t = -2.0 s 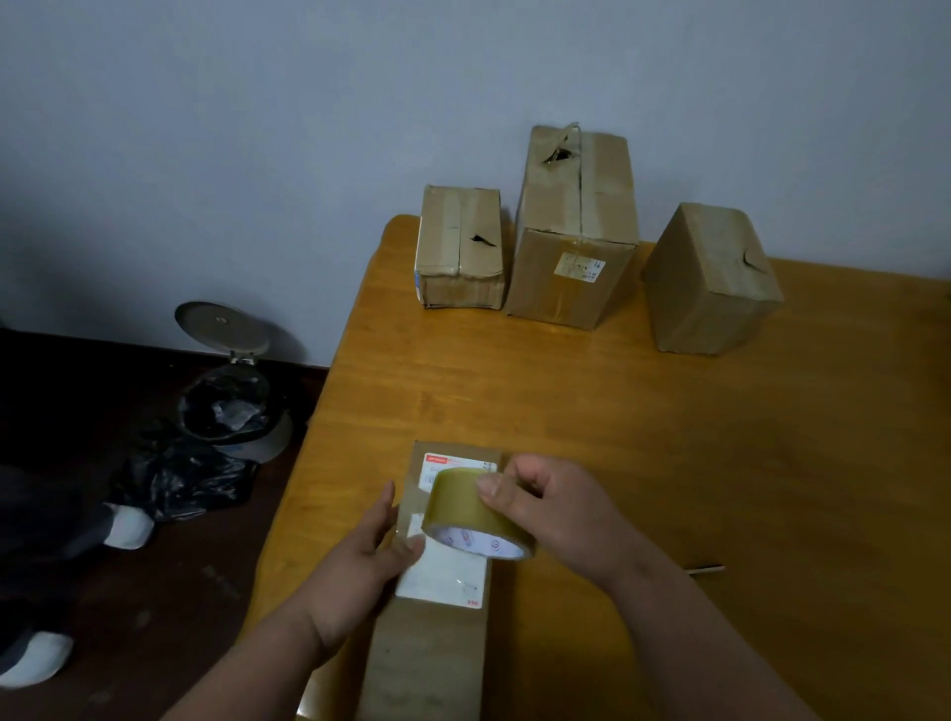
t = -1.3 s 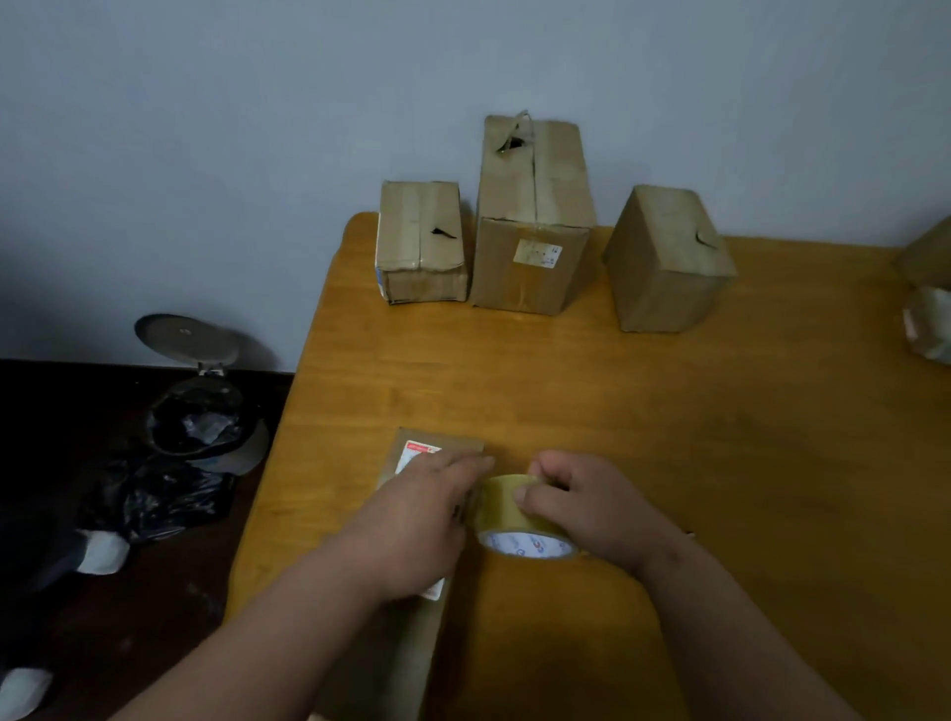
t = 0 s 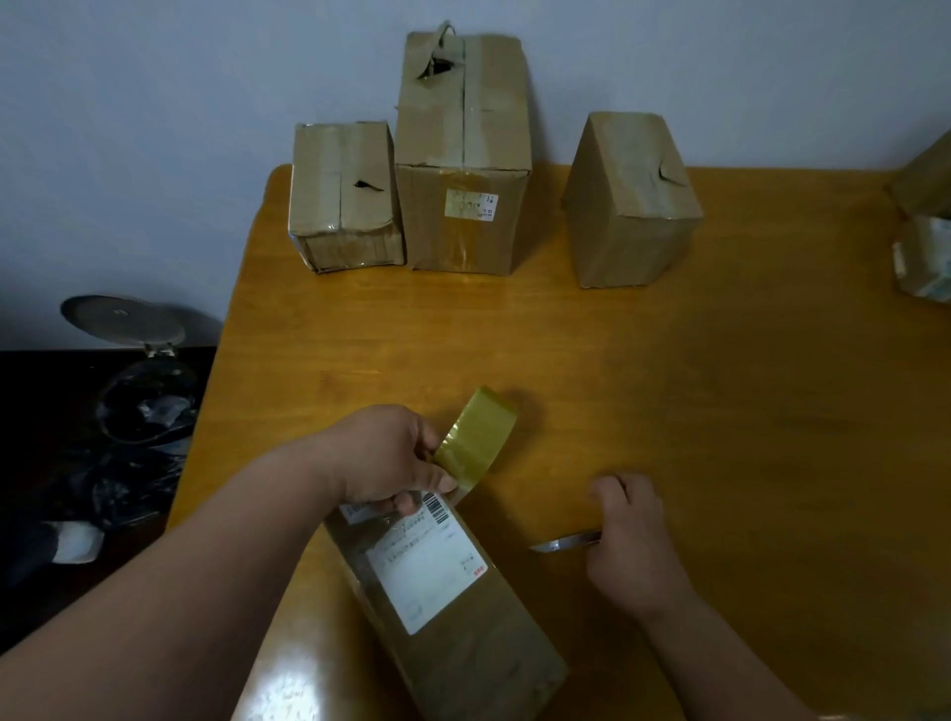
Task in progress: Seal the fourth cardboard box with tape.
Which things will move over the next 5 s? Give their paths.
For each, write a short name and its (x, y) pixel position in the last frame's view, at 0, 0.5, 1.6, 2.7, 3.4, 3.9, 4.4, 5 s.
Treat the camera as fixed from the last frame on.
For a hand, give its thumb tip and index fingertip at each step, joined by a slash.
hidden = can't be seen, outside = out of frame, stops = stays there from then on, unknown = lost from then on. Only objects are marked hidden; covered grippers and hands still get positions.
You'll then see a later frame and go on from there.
long cardboard box with white shipping label: (446, 602) (458, 601) (444, 638) (432, 643) stops
roll of packing tape: (477, 436) (467, 430) (458, 444) (448, 443) (430, 426) (411, 435) (428, 430) (479, 426)
slim metal utility knife: (576, 541) (596, 512) (488, 552) (535, 523) hidden hidden hidden (524, 492)
left hand: (452, 483)/(446, 486) (451, 482)/(444, 481) (445, 478)/(425, 491) (436, 478)/(418, 496) (428, 473)/(413, 499) (412, 530)/(415, 514) (440, 481)/(437, 490) (437, 461)/(440, 454)
right hand: (602, 536)/(586, 488) (617, 529)/(618, 523) (511, 569)/(504, 556) (548, 497)/(547, 473) (431, 480)/(458, 463) (443, 479)/(456, 450) (454, 482)/(469, 458) (498, 444)/(500, 420)

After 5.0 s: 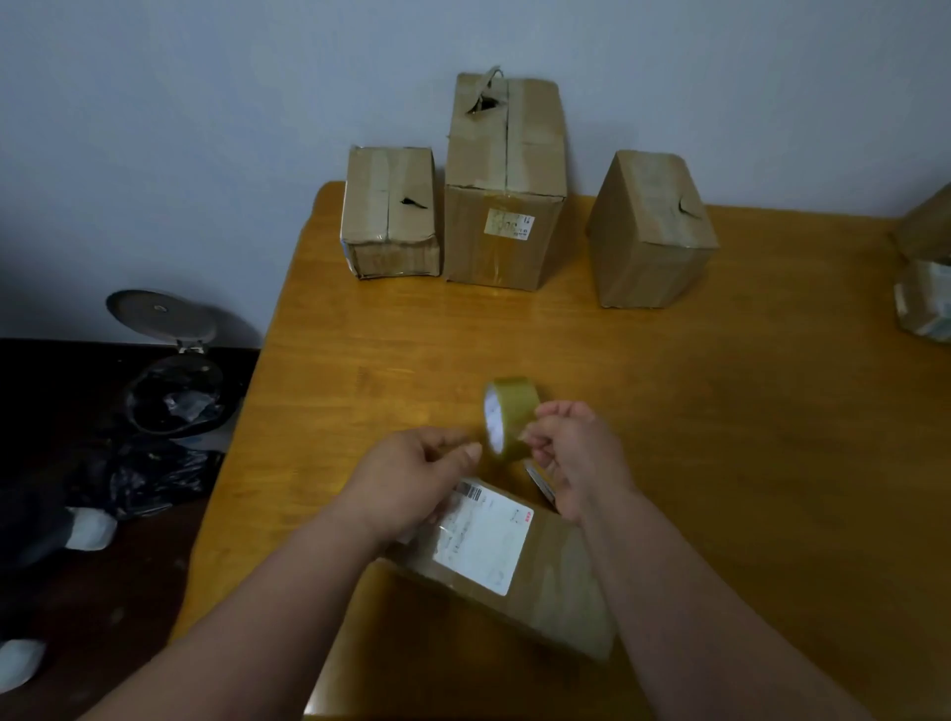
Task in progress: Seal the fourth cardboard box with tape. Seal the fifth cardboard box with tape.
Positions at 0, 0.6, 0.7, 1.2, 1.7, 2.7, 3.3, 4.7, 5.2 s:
long cardboard box with white shipping label: (502, 562) (519, 536) (520, 536) (525, 539) (498, 563) (490, 553) (497, 566) (867, 357) (879, 243)
roll of packing tape: (513, 418) (564, 423) stops
left hand: (475, 444)/(476, 439) (450, 462)/(473, 475) (454, 460)/(474, 470) (480, 451)/(490, 455) (460, 451)/(469, 455) (446, 473)/(449, 472) (457, 521)/(437, 474) (929, 385)/(881, 331) (938, 311)/(879, 272)
right hand: (527, 437)/(530, 415) (589, 465)/(592, 457) (593, 466)/(590, 467) (607, 452)/(596, 461) (617, 445)/(622, 430) (480, 510)/(498, 499) (503, 549)/(526, 525) (941, 393)/(936, 374) (921, 315)/outside

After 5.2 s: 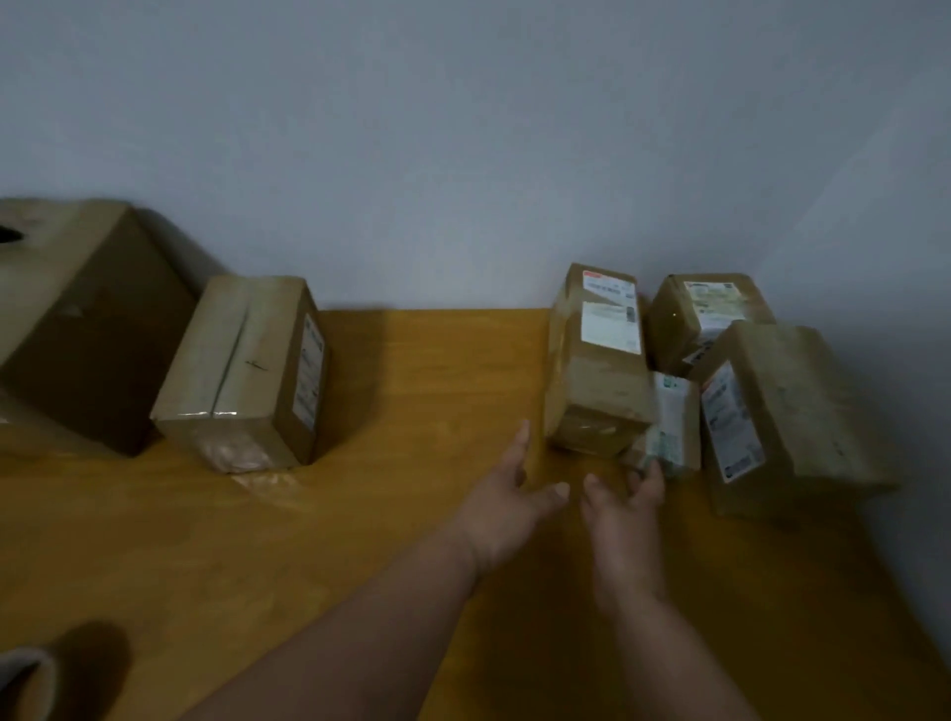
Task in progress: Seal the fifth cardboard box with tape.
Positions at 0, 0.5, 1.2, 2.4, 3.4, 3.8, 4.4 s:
medium cardboard box with curved tear: (245, 372) (245, 372) (230, 384) outside outside outside outside
left hand: (566, 484)/(525, 418) (177, 470)/(168, 428) (120, 446)/(147, 402) outside outside outside outside
right hand: (586, 470)/(644, 444) (271, 474)/(315, 441) (198, 414)/(283, 389) outside outside outside outside

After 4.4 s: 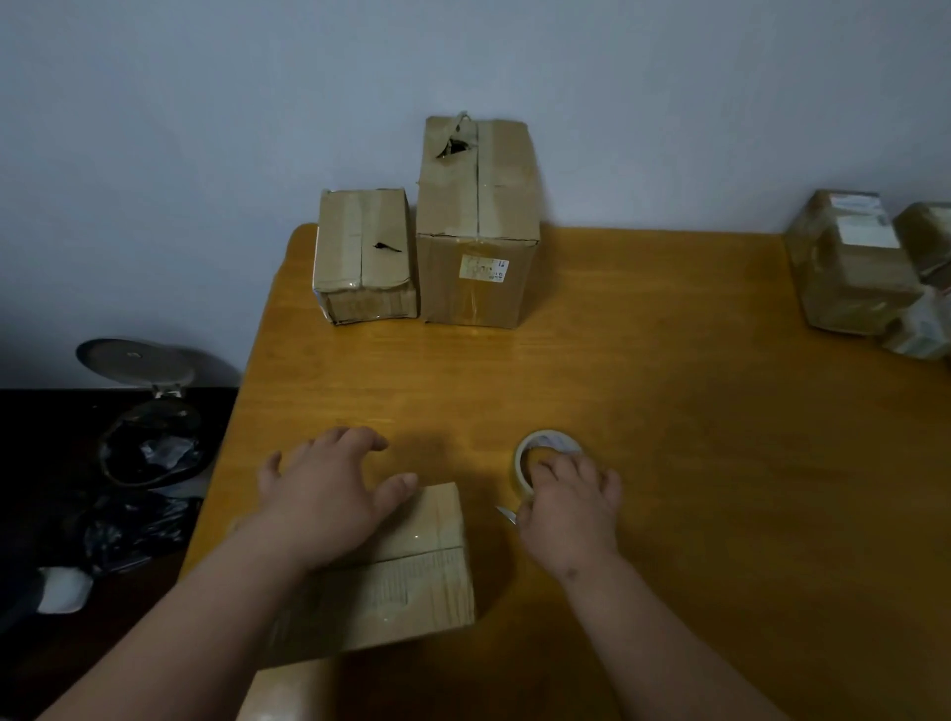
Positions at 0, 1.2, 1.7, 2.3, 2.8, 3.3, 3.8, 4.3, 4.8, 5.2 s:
roll of packing tape: (548, 464) (414, 371) (348, 402) (305, 466) (412, 469) (468, 421) (499, 476) (513, 508) stops
left hand: (415, 464)/(387, 435) (388, 472)/(402, 456) (278, 419)/(277, 459) (224, 407)/(219, 449) (209, 398)/(207, 436) (249, 406)/(245, 442) (278, 456)/(270, 489) (278, 501)/(275, 506) (297, 497)/(287, 510) (303, 492)/(285, 505)
right hand: (521, 499)/(526, 470) (447, 365)/(421, 346) (402, 402)/(387, 406) (306, 456)/(364, 466) (405, 403)/(419, 442) (445, 390)/(469, 411) (457, 422)/(494, 450) (472, 451)/(505, 482) (478, 466)/(510, 488) (473, 469)/(504, 489)

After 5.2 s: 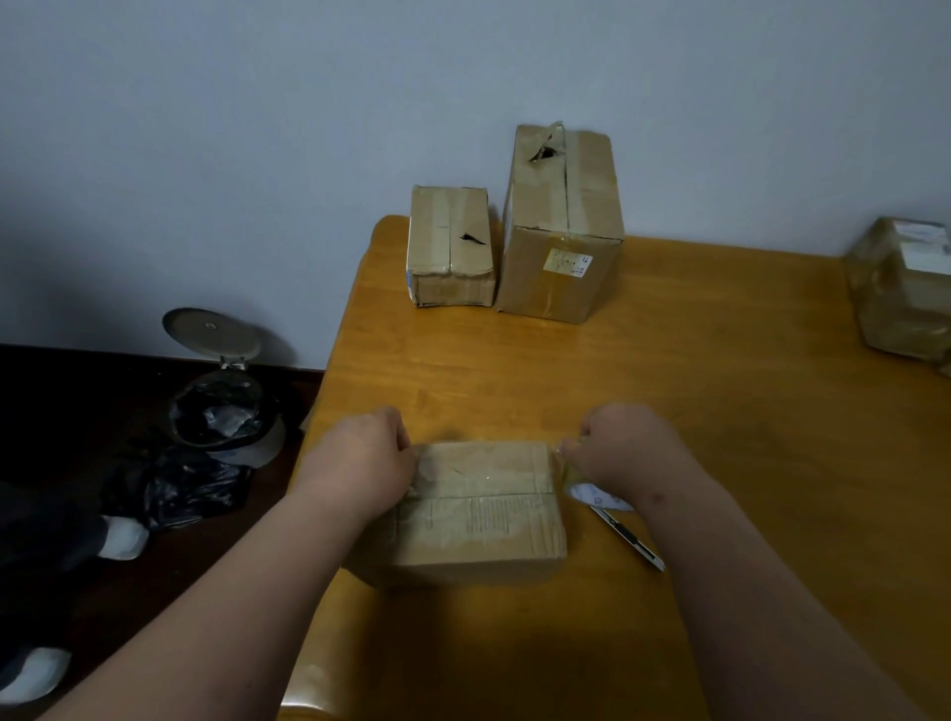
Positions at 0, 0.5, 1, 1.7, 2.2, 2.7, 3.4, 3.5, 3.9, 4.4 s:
roll of packing tape: (597, 474) (595, 480) (598, 483) (600, 485) (612, 482) (637, 476) (599, 415) (598, 422) (594, 411) (554, 401)
slim metal utility knife: (624, 532) (624, 532) (624, 532) (624, 532) (624, 532) (624, 532) (624, 532) (624, 532) (624, 532) (630, 487)
medium cardboard box with curved tear: (456, 511) (456, 511) (461, 504) (455, 501) (445, 504) (447, 518) (476, 551) (478, 553) (482, 555) (486, 571)
left hand: (413, 439)/(401, 447) (389, 439)/(396, 418) (519, 518)/(516, 427) (566, 525)/(558, 437) (567, 457)/(563, 432) (559, 451)/(555, 437) (590, 430)/(588, 419) (588, 435)/(588, 428) (579, 429)/(580, 424) (547, 421)/(544, 414)
right hand: (561, 435)/(590, 454) (558, 434)/(586, 452) (560, 436)/(586, 457) (582, 441)/(598, 467) (584, 459)/(620, 471) (626, 448)/(637, 463) (586, 417)/(584, 417) (588, 421)/(588, 426) (622, 441)/(623, 418) (632, 504)/(640, 504)

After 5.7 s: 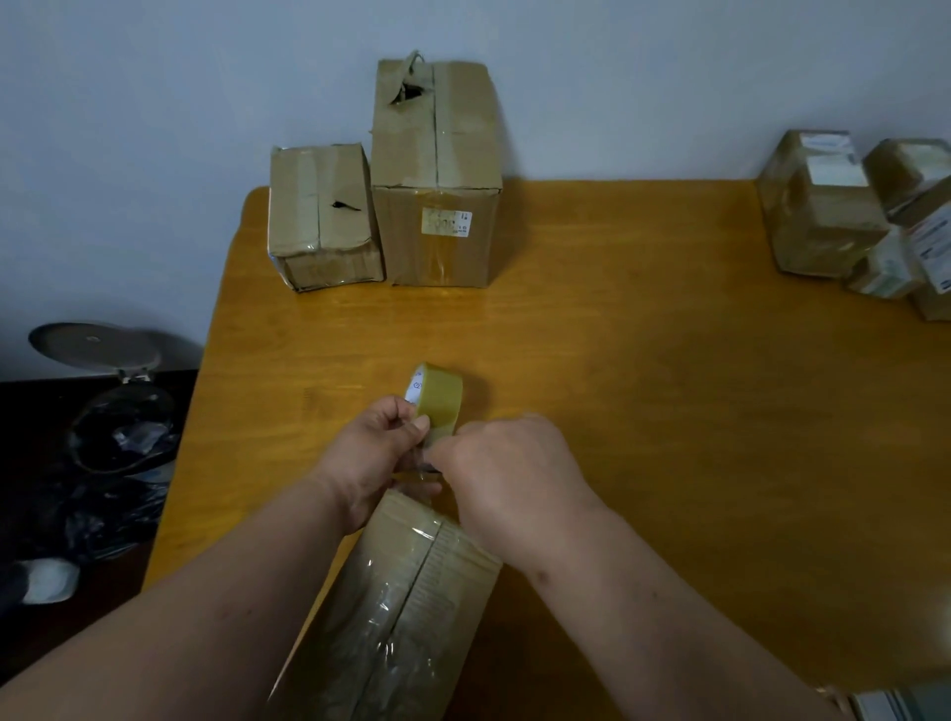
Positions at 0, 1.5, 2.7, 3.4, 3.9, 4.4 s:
roll of packing tape: (434, 403) (407, 393) (355, 436) (332, 387) (325, 443) (293, 467)
slim metal utility knife: hidden (528, 427) (479, 506) stops
medium cardboard box with curved tear: (395, 612) (395, 612) (376, 627) (339, 600) stops
left hand: (429, 418)/(422, 427) (406, 401)/(393, 404) (353, 472)/(356, 448) (297, 444)/(319, 399) (258, 489)/(291, 431) (219, 512)/(217, 487)
right hand: (441, 457)/(422, 452) (539, 436)/(545, 436) (399, 518)/(386, 492) (372, 408)/(396, 270) (320, 464)/(300, 407) (274, 482)/(268, 421)

